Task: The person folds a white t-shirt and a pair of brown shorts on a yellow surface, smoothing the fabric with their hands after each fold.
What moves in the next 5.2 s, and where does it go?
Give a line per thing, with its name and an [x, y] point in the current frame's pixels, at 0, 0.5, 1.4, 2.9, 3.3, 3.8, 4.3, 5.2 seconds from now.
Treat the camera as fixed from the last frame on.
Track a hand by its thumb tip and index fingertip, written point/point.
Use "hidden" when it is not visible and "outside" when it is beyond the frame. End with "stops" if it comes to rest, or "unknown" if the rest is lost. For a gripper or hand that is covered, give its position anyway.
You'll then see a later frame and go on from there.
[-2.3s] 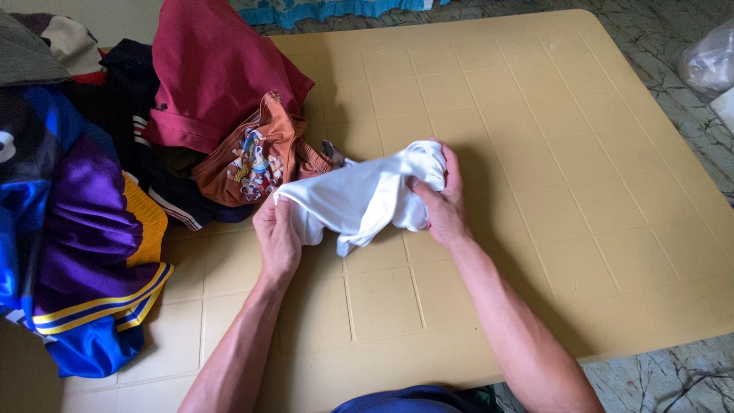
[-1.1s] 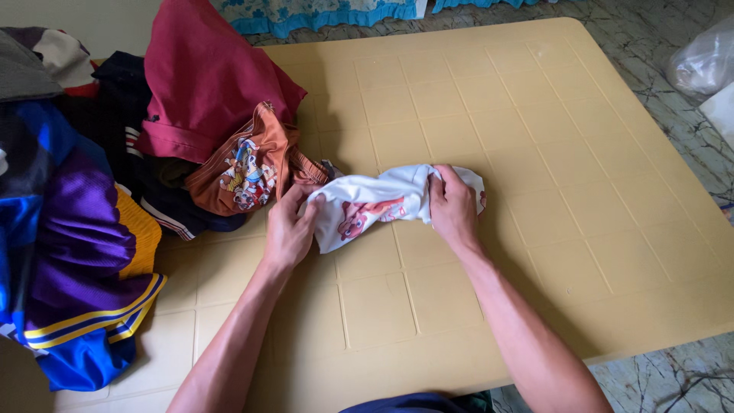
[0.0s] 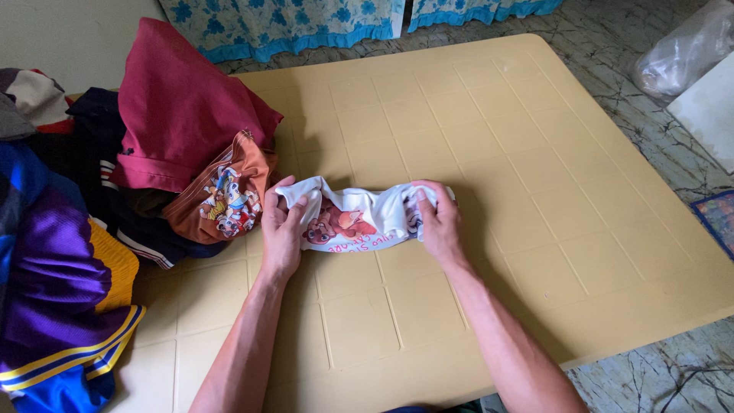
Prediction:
white t-shirt with cartoon animal print: [361, 218] [363, 215] [361, 212] [372, 206] [358, 203] [366, 209] [372, 205] [352, 226]
left hand: [301, 200]/[292, 179] [288, 203]/[281, 181] [315, 221]/[303, 177] [313, 223]/[302, 207] [306, 224]/[294, 197] [328, 236]/[310, 204] [311, 234]/[303, 221] [299, 237]/[295, 208]
right hand: [419, 194]/[416, 185] [441, 189]/[439, 169] [394, 227]/[399, 182] [447, 189]/[451, 175] [402, 219]/[409, 185] [429, 195]/[426, 189] [450, 201]/[465, 164] [419, 212]/[413, 194]

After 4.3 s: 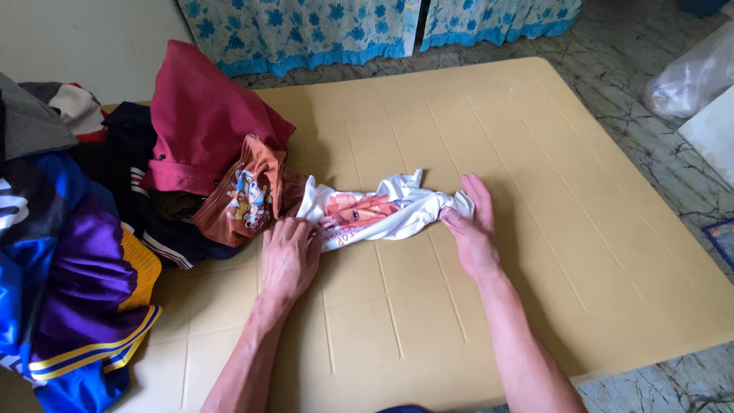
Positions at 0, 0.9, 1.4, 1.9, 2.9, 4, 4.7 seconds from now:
white t-shirt with cartoon animal print: [378, 213] [358, 233] [333, 233] [271, 243] [226, 239] [222, 263] [232, 263]
pile of mixed colorful clothes: [67, 247] [67, 247] [22, 255] [2, 254] outside outside [9, 226]
brown shorts with cartoon print: [249, 196] [249, 196] [249, 196] [249, 196] [249, 196] [249, 196] [233, 182]
left hand: [318, 240]/[311, 227] [306, 242]/[304, 215] [131, 271]/[41, 252] [145, 241]/[83, 204] [88, 300]/outside [56, 267]/outside [57, 245]/outside
right hand: [454, 211]/[470, 175] [424, 221]/[418, 204] [375, 237]/[367, 220] [280, 238]/[260, 231] [139, 284]/[113, 254] [198, 250]/[167, 204] [217, 243]/[194, 192]

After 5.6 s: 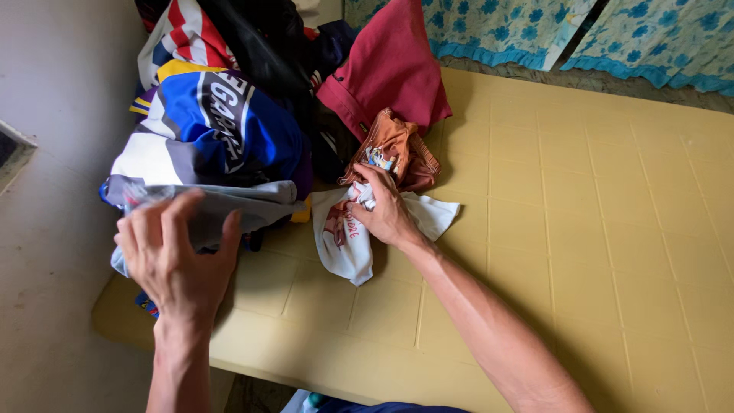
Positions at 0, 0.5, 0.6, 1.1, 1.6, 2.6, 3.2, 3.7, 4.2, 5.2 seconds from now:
white t-shirt with cartoon animal print: [360, 227] [367, 233] [367, 233] [365, 233] [364, 230] [356, 236] [355, 242] [419, 251] [453, 248] [489, 262]
pile of mixed colorful clothes: [209, 143] [221, 155] [222, 157] [218, 150] [220, 145] [207, 157] [204, 165] [250, 179] stops
brown shorts with cartoon print: [392, 154] [392, 154] [392, 154] [392, 154] [392, 154] [371, 161] [364, 163] [383, 166] [355, 175] [347, 173]
left hand: [235, 216]/[194, 189] [291, 219]/[250, 181] [284, 219]/[248, 183] [274, 206]/[237, 168] [285, 199]/[266, 192] [319, 214]/[309, 172] [313, 212]/[308, 169] [385, 230]/[389, 197] [363, 221]/[356, 206] [455, 275]/[452, 238]
right hand: [351, 207]/[356, 165] [345, 223]/[342, 176] [344, 224]/[342, 177] [347, 224]/[341, 179] [348, 220]/[343, 182] [373, 223]/[379, 178] [376, 219]/[382, 181] [470, 230]/[477, 213] [517, 245]/[549, 225] [580, 266]/[595, 245]

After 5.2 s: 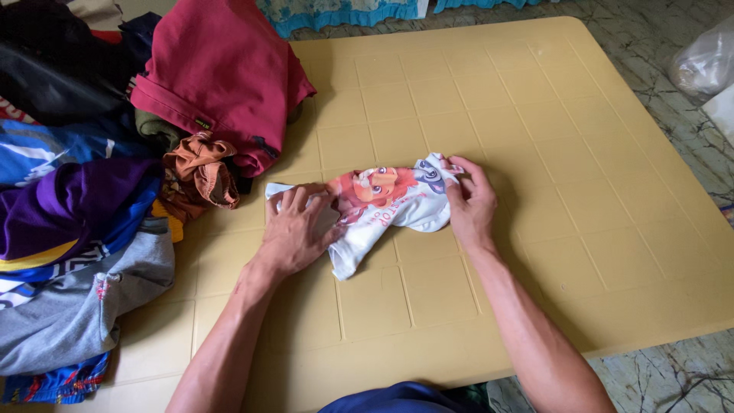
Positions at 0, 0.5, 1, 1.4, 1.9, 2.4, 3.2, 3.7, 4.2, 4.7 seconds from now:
white t-shirt with cartoon animal print: [369, 206] [364, 194] [385, 197] [378, 192] [401, 191] [360, 166] [362, 217] [365, 217] [369, 220] [376, 243]
left hand: [339, 229]/[326, 197] [290, 189]/[279, 196] [313, 206]/[310, 202] [299, 202]/[298, 188] [321, 219]/[316, 206] [296, 188]/[297, 161] [249, 249]/[272, 236] [306, 229]/[280, 196] [354, 253]/[336, 204] [342, 242]/[329, 197]
right hand: [447, 180]/[455, 157] [396, 211]/[410, 175] [451, 184]/[449, 165] [372, 236]/[379, 201] [450, 194]/[441, 187] [416, 184]/[412, 167] [464, 205]/[454, 205] [447, 216]/[455, 197] [422, 212]/[433, 177] [422, 202]/[432, 169]

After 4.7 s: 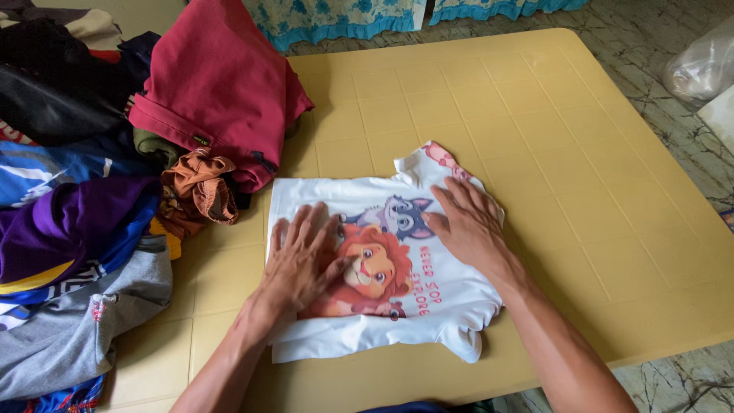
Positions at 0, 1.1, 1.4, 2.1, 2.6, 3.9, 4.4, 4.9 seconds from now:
white t-shirt with cartoon animal print: [381, 258] [369, 232] [369, 227] [370, 228] [370, 229] [372, 235] stops
left hand: [347, 258]/[332, 212] [362, 251]/[347, 207] [417, 273]/[411, 231] [444, 282]/[441, 251] [459, 317]/[463, 294] [489, 315]/[483, 277] [469, 290]/[480, 272] [478, 318]/[479, 302]
right hand: [426, 216]/[436, 183] [456, 201]/[459, 192] [449, 223]/[452, 207] [471, 215]/[487, 203] [481, 212]/[487, 199] [481, 211]/[489, 204] [495, 207]/[493, 203] [486, 212]/[488, 207]

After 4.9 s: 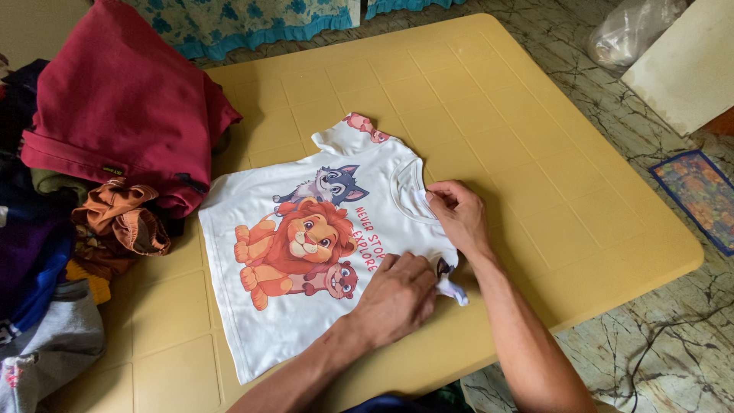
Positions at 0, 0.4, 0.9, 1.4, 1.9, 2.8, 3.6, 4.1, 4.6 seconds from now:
white t-shirt with cartoon animal print: [321, 239] [322, 238] [329, 243] [329, 247] [333, 250] [327, 248] [326, 228] [322, 226] [327, 231]
left hand: [431, 301]/[431, 286] [431, 323]/[421, 293] [440, 322]/[452, 293] [343, 271]/[325, 227] [331, 286]/[303, 230] [294, 284]/[277, 233] [265, 319]/[266, 294] [252, 304]/[249, 291] [236, 279]/[229, 273]
right hand: [429, 197]/[431, 190] [430, 196]/[432, 190] [427, 201]/[430, 189] [392, 218]/[397, 185] [383, 247]/[391, 204] [379, 305]/[377, 259] [386, 249]/[379, 242] [392, 265]/[385, 262] [410, 275]/[402, 260]

